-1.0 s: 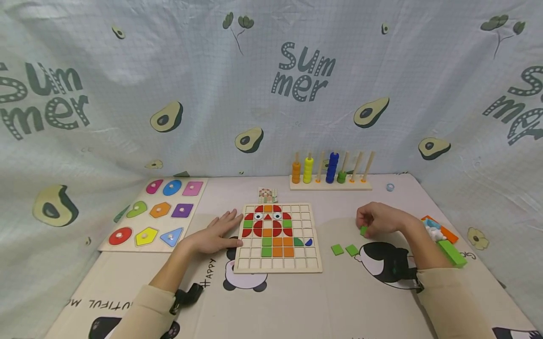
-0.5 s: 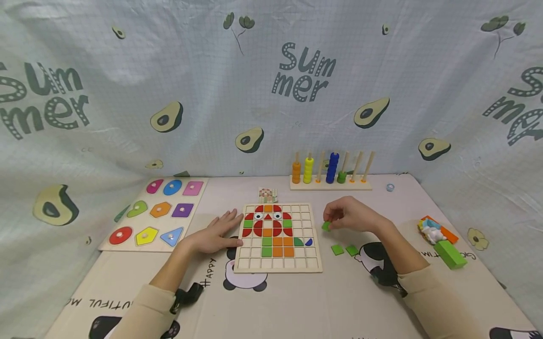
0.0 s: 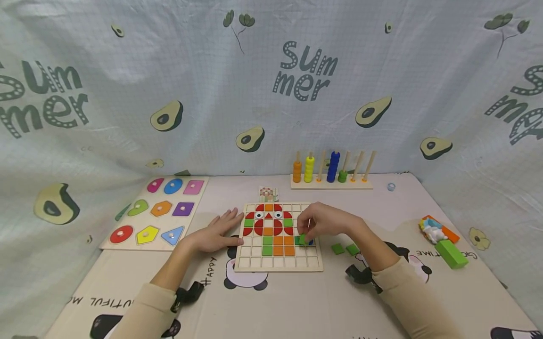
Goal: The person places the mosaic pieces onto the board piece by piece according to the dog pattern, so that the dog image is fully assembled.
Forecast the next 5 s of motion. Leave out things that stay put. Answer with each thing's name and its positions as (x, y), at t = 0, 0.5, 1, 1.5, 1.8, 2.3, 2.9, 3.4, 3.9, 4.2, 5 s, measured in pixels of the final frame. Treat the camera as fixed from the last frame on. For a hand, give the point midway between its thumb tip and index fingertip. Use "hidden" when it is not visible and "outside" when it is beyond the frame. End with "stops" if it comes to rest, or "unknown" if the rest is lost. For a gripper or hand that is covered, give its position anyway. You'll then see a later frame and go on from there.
green square mosaic tile: (303, 240) (300, 248) stops
green square mosaic tile: (338, 249) (338, 249) (338, 249) (338, 249) (338, 249) (337, 248) (321, 227) (273, 249) (267, 258) stops
right hand: (300, 238) (294, 248) (293, 250) (310, 233) (328, 234) (332, 250) (317, 225) (269, 246) (260, 256) (260, 261) (290, 242)

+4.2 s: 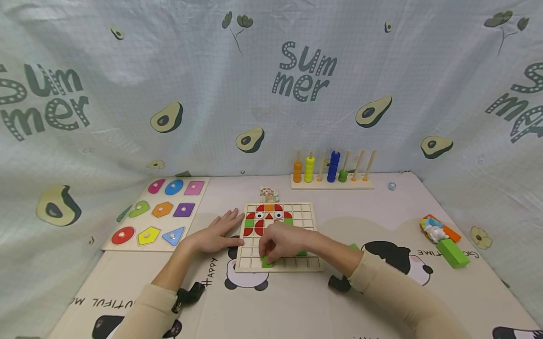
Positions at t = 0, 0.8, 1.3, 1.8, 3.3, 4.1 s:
green square mosaic tile: (354, 247) (354, 247) (354, 247) (351, 242) (301, 257) (301, 262)
right hand: (260, 261) (290, 242) (345, 250) (347, 244) (297, 257) (297, 261)

